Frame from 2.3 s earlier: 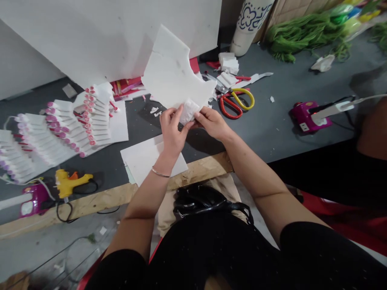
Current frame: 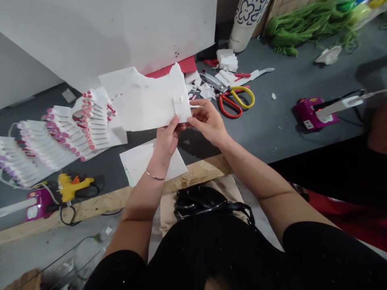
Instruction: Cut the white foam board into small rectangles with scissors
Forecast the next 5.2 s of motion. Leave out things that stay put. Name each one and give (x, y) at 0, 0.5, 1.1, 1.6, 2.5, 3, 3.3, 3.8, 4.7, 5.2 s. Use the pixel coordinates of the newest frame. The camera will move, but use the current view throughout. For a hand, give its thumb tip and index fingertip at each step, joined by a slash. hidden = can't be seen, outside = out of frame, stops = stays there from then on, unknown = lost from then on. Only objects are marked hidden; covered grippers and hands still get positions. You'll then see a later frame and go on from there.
large notched white foam board: (150, 101) (151, 102) (135, 98) (124, 77) (141, 76) (143, 81) (140, 78) (110, 77) (143, 99) (135, 98)
scissors with red and yellow handles: (230, 94) (227, 92) (236, 94) (210, 120) (207, 125) (206, 129) (206, 129) (223, 136) (198, 97) (205, 100)
small white foam rectangle with raised tab: (182, 108) (174, 107) (166, 107) (164, 109) (172, 118) (172, 120) (171, 121) (156, 114) (171, 109) (181, 110)
left hand: (180, 113)/(179, 116) (173, 112)/(172, 117) (169, 109)/(164, 121) (162, 115)/(157, 113) (171, 122)/(164, 124) (170, 124)/(166, 125) (169, 124)/(166, 123) (155, 117)/(153, 118) (168, 117)/(168, 127) (176, 120)/(177, 121)
right hand: (184, 119)/(186, 106) (222, 107)/(221, 102) (221, 111)/(230, 94) (209, 129)/(200, 126) (201, 134)/(198, 135) (199, 138)/(200, 139) (197, 140)/(201, 138) (221, 145)/(208, 142) (169, 123)/(182, 92) (182, 117)/(186, 97)

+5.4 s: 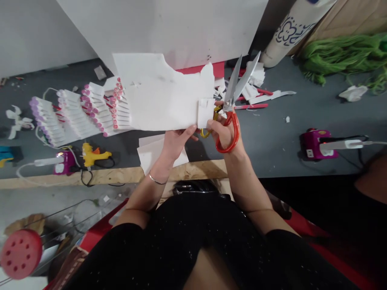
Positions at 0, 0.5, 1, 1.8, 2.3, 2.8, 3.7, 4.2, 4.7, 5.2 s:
scissors with red and yellow handles: (229, 111) (226, 111) (226, 110) (203, 131) (202, 131) (203, 132) stops
right hand: (205, 121)/(211, 104) (203, 121)/(211, 102) (205, 116)/(212, 100) (192, 137)/(196, 134) (189, 136)/(196, 134) (190, 135)/(197, 134) (193, 138)/(199, 136) stops

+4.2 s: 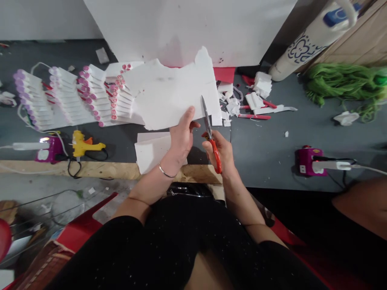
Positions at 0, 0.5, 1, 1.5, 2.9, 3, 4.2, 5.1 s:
large notched white foam board: (173, 93) (174, 95) (176, 98) (176, 99) (163, 98) (162, 98) (173, 103) (176, 110)
scissors with red and yellow handles: (211, 137) (211, 136) (211, 135) (210, 134) (206, 145) stops
small plain white foam rectangle: hidden hidden hidden hidden (205, 122) (209, 123) (219, 114) (220, 107)
left hand: (192, 108)/(188, 110) (193, 108)/(189, 115) (198, 109)/(192, 121) (196, 109)/(190, 117) (182, 111)/(176, 112) (180, 110)/(175, 112) (203, 109)/(202, 115) (168, 115)/(159, 103)
right hand: (200, 139)/(202, 140) (198, 138)/(200, 138) (198, 137)/(201, 137) (194, 136)/(199, 137) (199, 119)/(201, 126) (204, 121)/(206, 127) (219, 103)/(208, 110) (220, 103)/(215, 106)

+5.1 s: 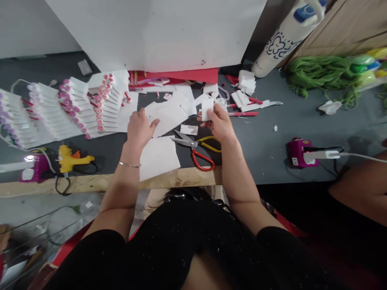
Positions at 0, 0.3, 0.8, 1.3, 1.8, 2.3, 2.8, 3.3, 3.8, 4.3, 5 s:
large notched white foam board: (165, 115) (164, 115) (164, 117) (164, 117) (164, 117) (170, 114) (172, 96) (189, 99) (181, 103) (182, 91) (186, 87)
scissors with red and yellow handles: (198, 147) (198, 147) (198, 147) (198, 149) (224, 138) (218, 130) (212, 109) (218, 111) (213, 115) (215, 116) (216, 116)
small plain white foam rectangle: (207, 109) (199, 117) (165, 112) (158, 158) (154, 155) (154, 155) (154, 155) (154, 155) (166, 145) (194, 109) (196, 109)
left hand: (157, 122)/(147, 110) (165, 119)/(143, 102) (169, 115)/(166, 118) (155, 151)/(151, 158) (153, 137)/(149, 138) (160, 129)/(150, 117) (161, 111)/(153, 104) (153, 157)/(151, 149) (168, 148)/(163, 140) (200, 112)/(186, 107) (197, 113)/(190, 106)
right hand: (206, 105)/(202, 108) (195, 123)/(198, 114) (202, 121)/(198, 123) (204, 156)/(198, 143) (222, 146)/(224, 134) (212, 124)/(212, 124) (196, 114)/(205, 102) (202, 119)/(212, 106) (196, 120)/(206, 106) (194, 124)/(206, 111) (193, 124)/(206, 108)

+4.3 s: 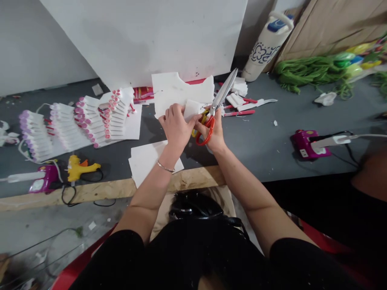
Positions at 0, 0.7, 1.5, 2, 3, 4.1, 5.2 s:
large notched white foam board: (180, 94) (183, 91) (182, 93) (188, 85) (191, 85) (187, 82) (185, 88)
scissors with red and yellow handles: (212, 113) (214, 113) (215, 114) (226, 110) (232, 108) (226, 111) (237, 106)
small plain white foam rectangle: (192, 110) (194, 110) (195, 109) (204, 103) (200, 111) (203, 113) (198, 114)
left hand: (198, 113)/(186, 110) (196, 115)/(189, 109) (201, 113)/(190, 109) (199, 112)/(197, 119) (194, 112)/(191, 116) (192, 110)/(190, 109) (194, 110)/(190, 111)
right hand: (194, 123)/(204, 112) (193, 124)/(204, 109) (193, 122)/(204, 109) (202, 113)/(215, 101) (212, 109)/(224, 99) (207, 110)/(218, 104) (220, 105)/(230, 99)

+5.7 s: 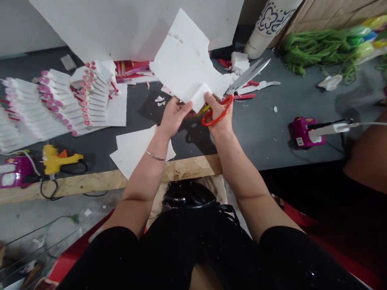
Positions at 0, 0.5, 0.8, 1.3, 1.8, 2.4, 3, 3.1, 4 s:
large notched white foam board: (186, 61) (187, 58) (186, 57) (186, 57) (149, 42) (156, 53) (161, 55) (161, 55) (166, 47)
scissors with red and yellow handles: (233, 92) (229, 95) (226, 97) (227, 99) (230, 86) (210, 113) (207, 109) (207, 110) (225, 93)
small plain white foam rectangle: (200, 97) (201, 96) (200, 96) (199, 97) (169, 86) (165, 86) (167, 86) (167, 86) (183, 90)
left hand: (193, 99)/(188, 94) (198, 104)/(193, 99) (195, 105)/(193, 100) (196, 103)/(193, 100) (171, 89)/(165, 90) (162, 89)/(169, 90) (164, 88)/(170, 91) (164, 88)/(171, 91) (181, 89)/(177, 95)

